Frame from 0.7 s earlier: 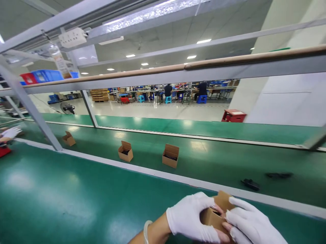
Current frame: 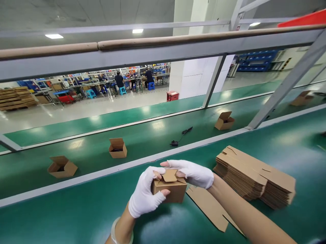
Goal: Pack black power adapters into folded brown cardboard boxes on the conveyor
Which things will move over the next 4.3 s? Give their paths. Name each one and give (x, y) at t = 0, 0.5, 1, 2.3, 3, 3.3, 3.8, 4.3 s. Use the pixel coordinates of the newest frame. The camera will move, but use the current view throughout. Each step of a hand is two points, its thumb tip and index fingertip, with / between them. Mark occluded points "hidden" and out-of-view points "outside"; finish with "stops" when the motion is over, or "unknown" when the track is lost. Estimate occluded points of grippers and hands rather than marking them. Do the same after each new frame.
brown cardboard box: (170, 186) (171, 181) (180, 156) (189, 163) (186, 167) (190, 164) (171, 162) (131, 150)
black power adapter: (175, 143) (175, 143) (175, 143) (146, 149) (186, 154) (180, 158) (173, 164) (132, 151)
left hand: (168, 190)/(160, 179) (169, 189)/(165, 174) (160, 156)/(154, 145) (139, 145)/(141, 141) (176, 160)/(172, 150) (178, 163)/(181, 155) (160, 156)/(161, 150) (128, 146)/(126, 145)
right hand: (174, 173)/(161, 166) (169, 169)/(163, 166) (173, 163)/(172, 166) (155, 167)/(153, 162) (185, 151)/(183, 149) unknown

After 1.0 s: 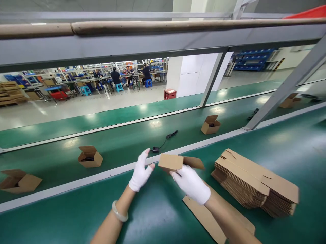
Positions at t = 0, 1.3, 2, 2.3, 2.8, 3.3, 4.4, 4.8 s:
brown cardboard box: (176, 163) (185, 172) (182, 172) (186, 169) (166, 167) (124, 153) (69, 174) (69, 174)
black power adapter: (156, 149) (132, 165) (182, 161) (176, 166) (168, 171) (125, 154) (79, 189) (79, 189)
brown cardboard box: (214, 218) (214, 218) (214, 218) (214, 218) (214, 218) hidden (156, 197) (163, 212)
left hand: (155, 161)/(149, 148) (128, 154)/(131, 147) (172, 164)/(168, 152) (173, 167)/(177, 158) (155, 159)/(156, 152) (121, 148)/(119, 147) (152, 182)/(150, 166) (160, 199)/(151, 168)
right hand: (168, 169)/(167, 171) (147, 177)/(145, 169) (182, 156)/(179, 153) unknown

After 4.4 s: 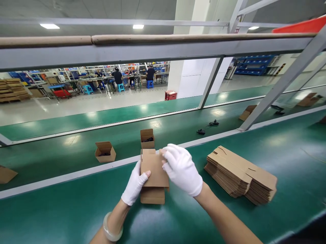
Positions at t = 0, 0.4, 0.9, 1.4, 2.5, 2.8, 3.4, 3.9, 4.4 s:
brown cardboard box: (154, 175) (159, 189) (160, 180) (165, 189) (204, 164) (205, 161) (206, 173) stops
black power adapter: (201, 132) (201, 132) (201, 132) (201, 132) (201, 132) (179, 126) (165, 135) hidden (216, 165)
left hand: (151, 169)/(149, 157) (157, 182)/(151, 159) (159, 188)/(154, 180) (161, 192)/(157, 182) (171, 143)/(166, 136) (169, 140)/(166, 137) (148, 130)/(153, 128) (159, 156)/(160, 151) (188, 167)/(180, 153)
right hand: (164, 158)/(161, 153) (153, 174)/(158, 175) (165, 163)/(156, 158) (163, 181)/(157, 178) (198, 177)/(194, 178) (191, 180)/(188, 182) (141, 190)/(138, 175) (170, 164)/(164, 163) (207, 161)/(204, 158)

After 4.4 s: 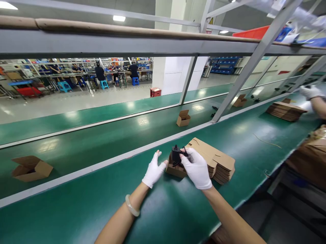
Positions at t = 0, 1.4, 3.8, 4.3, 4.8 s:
brown cardboard box: (177, 167) (184, 163) (86, 153) (73, 157) (66, 162)
black power adapter: (176, 156) (180, 152) (75, 155) (59, 160) hidden
left hand: (166, 160)/(160, 147) (174, 168)/(180, 158) (79, 153)/(80, 150) (67, 152)/(63, 152) (114, 143)/(110, 137)
right hand: (180, 152)/(178, 150) (185, 161)/(183, 163) (113, 10)/(130, 24) unknown

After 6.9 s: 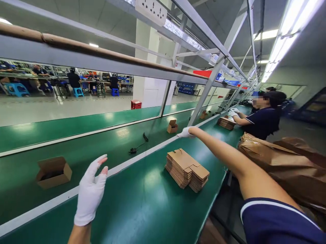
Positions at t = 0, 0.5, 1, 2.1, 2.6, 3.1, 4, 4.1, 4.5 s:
brown cardboard box: (187, 163) (186, 154) (133, 173) (131, 176) (129, 187) (98, 175) (129, 167) (130, 172) (130, 172)
black power adapter: (133, 150) (133, 150) (133, 150) (133, 150) (133, 150) (133, 150) (45, 181) (39, 174) (42, 178)
left hand: (107, 166)/(106, 156) (113, 169)/(112, 160) (139, 189)/(131, 165) (129, 188)/(123, 182) (128, 193)/(122, 185) (101, 180)/(91, 172) (48, 181)/(44, 178) (37, 174)/(42, 169) (25, 181)/(35, 169)
right hand: (172, 125)/(179, 132) (183, 137)/(185, 139) (139, 148)/(135, 153) (135, 157)/(127, 154) (128, 180)/(120, 177) (120, 170)/(118, 176) (120, 176)/(119, 181) (110, 183)/(107, 184) outside/(54, 243)

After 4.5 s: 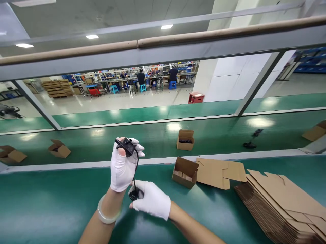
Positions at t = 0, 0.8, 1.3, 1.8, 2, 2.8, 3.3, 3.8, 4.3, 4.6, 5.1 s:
brown cardboard box: (185, 172) (185, 172) (187, 168) (187, 172) (188, 172) (171, 143) (147, 146) stops
black power adapter: (128, 147) (188, 170) (185, 170) (183, 170) (181, 164) (173, 144) (146, 147) stops
brown cardboard box: (219, 172) (219, 172) (219, 172) (219, 172) (219, 172) (218, 173) (187, 165) (185, 180) (188, 183) (190, 192) (190, 195)
left hand: (122, 146)/(125, 140) (172, 170)/(169, 159) (176, 172)/(178, 160) (177, 172)/(177, 161) (177, 172)/(176, 162) (166, 143)/(158, 138) (182, 170)/(175, 155) (179, 178)/(174, 162) (184, 189)/(177, 182) (185, 195)/(180, 183) (189, 200)/(186, 187)
right hand: (130, 209)/(127, 190) (189, 158)/(189, 163) (183, 170)/(179, 167) (184, 174)/(184, 174) (182, 176)/(180, 174) (200, 155)/(201, 155) (193, 147)/(185, 151) (177, 170)/(182, 170) (195, 164)/(185, 157) (194, 183)/(178, 167) (187, 184)/(185, 184)

